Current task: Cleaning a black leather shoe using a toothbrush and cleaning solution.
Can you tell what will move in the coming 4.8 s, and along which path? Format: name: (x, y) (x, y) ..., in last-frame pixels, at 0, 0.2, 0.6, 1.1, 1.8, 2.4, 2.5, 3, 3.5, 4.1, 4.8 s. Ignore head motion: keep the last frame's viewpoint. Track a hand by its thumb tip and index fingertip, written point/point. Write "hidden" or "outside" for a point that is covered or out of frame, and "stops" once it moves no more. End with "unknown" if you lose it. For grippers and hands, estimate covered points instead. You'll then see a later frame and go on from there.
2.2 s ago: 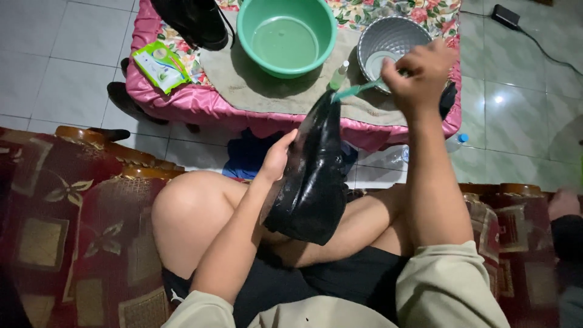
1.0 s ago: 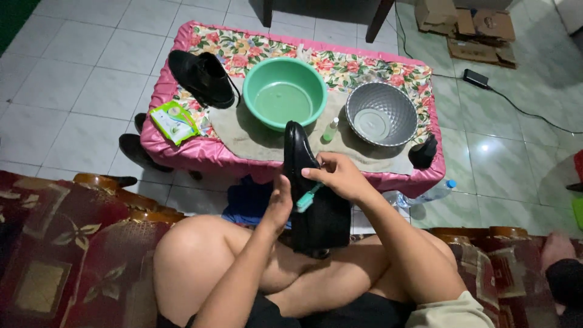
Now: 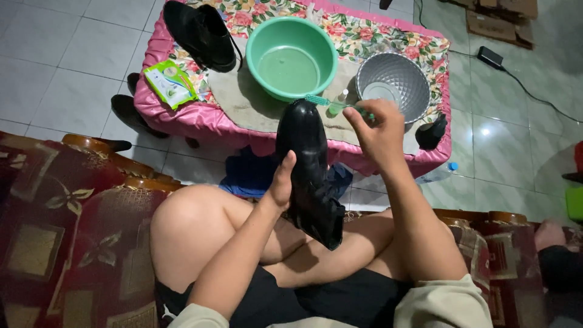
black leather shoe: (309, 171) (305, 174) (276, 156) (253, 157) (295, 169) (304, 180) (303, 180) (292, 175) (279, 184) (284, 180) (297, 174)
green toothbrush: (342, 106) (352, 102) (325, 89) (306, 75) (325, 116) (324, 124) (327, 112) (338, 123) (332, 132) (317, 153) (317, 157)
left hand: (292, 151)/(321, 150) (279, 156)/(319, 149) (246, 138)/(289, 125) (208, 126)/(251, 121) (255, 144)/(300, 136) (276, 150)/(313, 145) (274, 148)/(312, 143) (266, 139)/(312, 156) (270, 148)/(316, 162) (274, 143)/(323, 155) (266, 131)/(320, 141)
right hand: (343, 110)/(353, 109) (359, 110)/(358, 108) (340, 108)/(331, 90) (316, 84)/(312, 74) (336, 114)/(340, 114) (332, 124)/(339, 123) (340, 113)/(345, 117) (348, 123)/(351, 127) (337, 132)/(341, 137) (327, 149)/(333, 148) (323, 156)/(326, 158)

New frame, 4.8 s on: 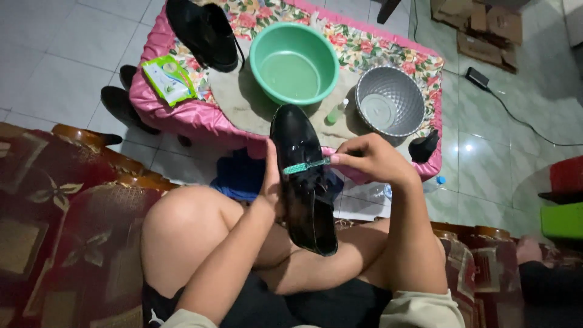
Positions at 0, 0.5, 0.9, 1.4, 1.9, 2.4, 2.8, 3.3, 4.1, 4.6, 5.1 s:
black leather shoe: (302, 178) (309, 183) (309, 180) (312, 181) (311, 179) (290, 141) (281, 143) (269, 138) (264, 129) (272, 137) (274, 137)
green toothbrush: (322, 162) (327, 134) (333, 142) (325, 133) (329, 146) (334, 146) (292, 148) (303, 143) (337, 144) (349, 128) (347, 117)
left hand: (274, 132)/(327, 146) (278, 133)/(310, 141) (278, 135)/(281, 140) (287, 137)/(290, 143) (280, 140)/(281, 144) (244, 133)/(269, 134) (240, 142)/(258, 133) (215, 137)/(238, 125) (208, 141)/(237, 129) (213, 144)/(244, 136) (217, 142)/(249, 133)
right hand: (329, 161)/(331, 163) (334, 139)/(336, 142) (342, 142)/(343, 145) (337, 133)/(339, 139) (339, 146)/(341, 154) (347, 147)/(352, 151) (307, 151)/(317, 160) (316, 142)/(327, 157) (354, 144)/(365, 160) (364, 131)/(366, 145) (363, 122)/(367, 139)

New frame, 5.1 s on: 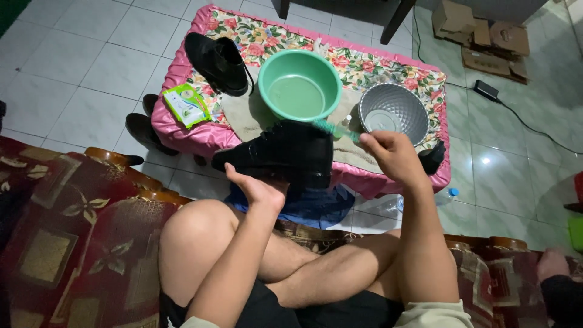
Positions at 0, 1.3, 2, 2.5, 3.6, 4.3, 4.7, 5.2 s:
black leather shoe: (280, 155) (272, 155) (273, 154) (278, 157) (272, 152) (264, 149) stops
green toothbrush: (348, 134) (317, 147) (299, 165) (326, 147) (321, 171) (335, 166) (311, 171) (315, 169)
left hand: (227, 161)/(257, 152) (228, 151)/(251, 144) (236, 152)/(257, 152) (231, 151)/(255, 149) (233, 161)/(240, 168) (229, 157)/(237, 167) (226, 163)/(237, 167) (210, 166)/(235, 157)
right hand: (363, 138)/(368, 154) (328, 150)/(340, 164) (313, 162)/(329, 171) (341, 148)/(354, 164) (332, 166)/(349, 180) (348, 162)/(363, 177) (317, 167)/(330, 178) (326, 162)/(339, 171)

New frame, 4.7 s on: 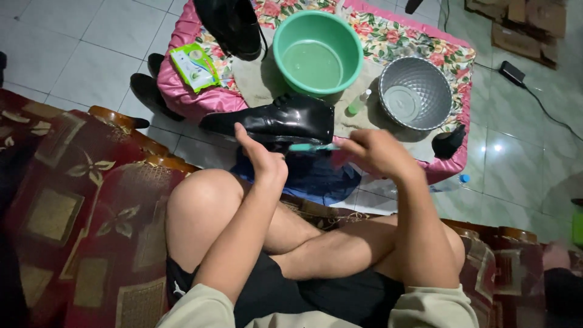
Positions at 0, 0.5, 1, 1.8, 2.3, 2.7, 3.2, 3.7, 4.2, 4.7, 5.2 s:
black leather shoe: (277, 122) (277, 119) (282, 124) (299, 123) (300, 133) (297, 132) (301, 131) (314, 137) (321, 147) (328, 151) (332, 160)
green toothbrush: (327, 147) (331, 146) (342, 127) (358, 130) (347, 124) (349, 128) (339, 151) (364, 113) (360, 120) (441, 63) (387, 101)
left hand: (237, 132)/(248, 138) (222, 134)/(247, 127) (253, 103)/(283, 104) (271, 111)/(298, 107) (267, 130)/(296, 125) (255, 144)/(278, 138) (251, 154)/(272, 149) (258, 158)/(277, 153) (305, 151)/(328, 147) (320, 152)/(323, 128) (328, 155)/(334, 131)
right hand: (335, 143)/(347, 156) (344, 139)/(357, 150) (350, 122)/(355, 140) (370, 118)/(375, 132) (354, 124)/(374, 119) (360, 127)/(374, 130) (352, 148)/(367, 148) (380, 117)/(388, 126) (379, 120)/(384, 132) (448, 91)/(432, 95) (395, 102)/(400, 114)

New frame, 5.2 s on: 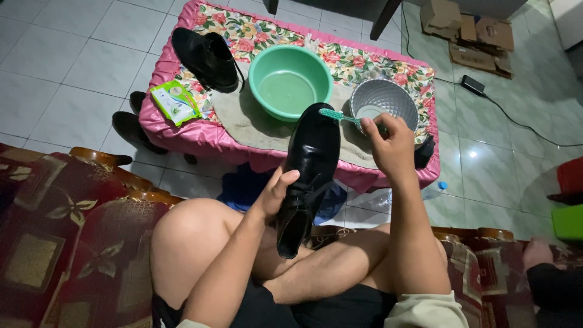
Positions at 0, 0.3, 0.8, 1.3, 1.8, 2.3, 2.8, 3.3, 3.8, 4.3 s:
black leather shoe: (309, 177) (308, 179) (310, 185) (308, 187) (307, 183) (305, 182) (305, 183) (294, 175) (275, 163) (259, 162)
green toothbrush: (353, 119) (357, 132) (355, 125) (355, 125) (352, 124) (346, 124) (337, 124) (347, 123) (335, 122) (305, 91)
left hand: (304, 173)/(308, 150) (298, 171)/(307, 157) (303, 176)/(313, 159) (300, 176)/(307, 157) (301, 176)/(306, 154) (300, 174)/(302, 154) (300, 174)/(303, 156) (291, 161)/(307, 165) (266, 149)/(285, 155) (255, 152)/(258, 157)
right hand: (359, 119)/(366, 130) (364, 131)/(377, 138) (365, 127)/(373, 134) (363, 125)/(372, 139) (363, 125)/(367, 143) (354, 126)/(366, 147) (345, 125)/(355, 145) (359, 127)/(367, 146) (341, 137)/(340, 120) (314, 106)/(312, 100)

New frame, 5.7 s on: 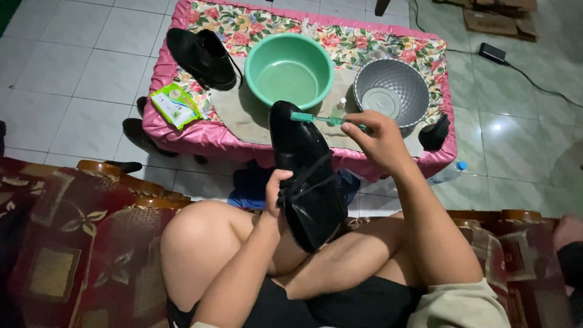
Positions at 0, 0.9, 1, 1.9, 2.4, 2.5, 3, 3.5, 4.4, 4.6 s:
black leather shoe: (306, 173) (302, 172) (302, 170) (299, 171) (301, 174) (301, 173) (301, 167) (293, 163) (279, 170) (287, 171)
green toothbrush: (330, 120) (327, 129) (322, 118) (319, 117) (317, 120) (314, 131) (324, 137) (336, 118) (323, 149) (318, 147)
left hand: (291, 170)/(301, 172) (292, 173)/(302, 165) (298, 173)/(299, 160) (308, 173)/(286, 153) (311, 175)/(281, 156) (311, 172)/(279, 159) (298, 172)/(287, 157) (297, 168)/(289, 161) (272, 167)/(277, 168) (280, 173)/(288, 170)
right hand: (342, 126)/(342, 121) (336, 136)/(336, 128) (332, 128)/(331, 123) (329, 127)/(328, 124) (327, 130)/(329, 125) (325, 139)/(326, 133) (335, 139)/(334, 137) (346, 122)/(344, 119) (335, 152)/(331, 150) (331, 150)/(329, 147)

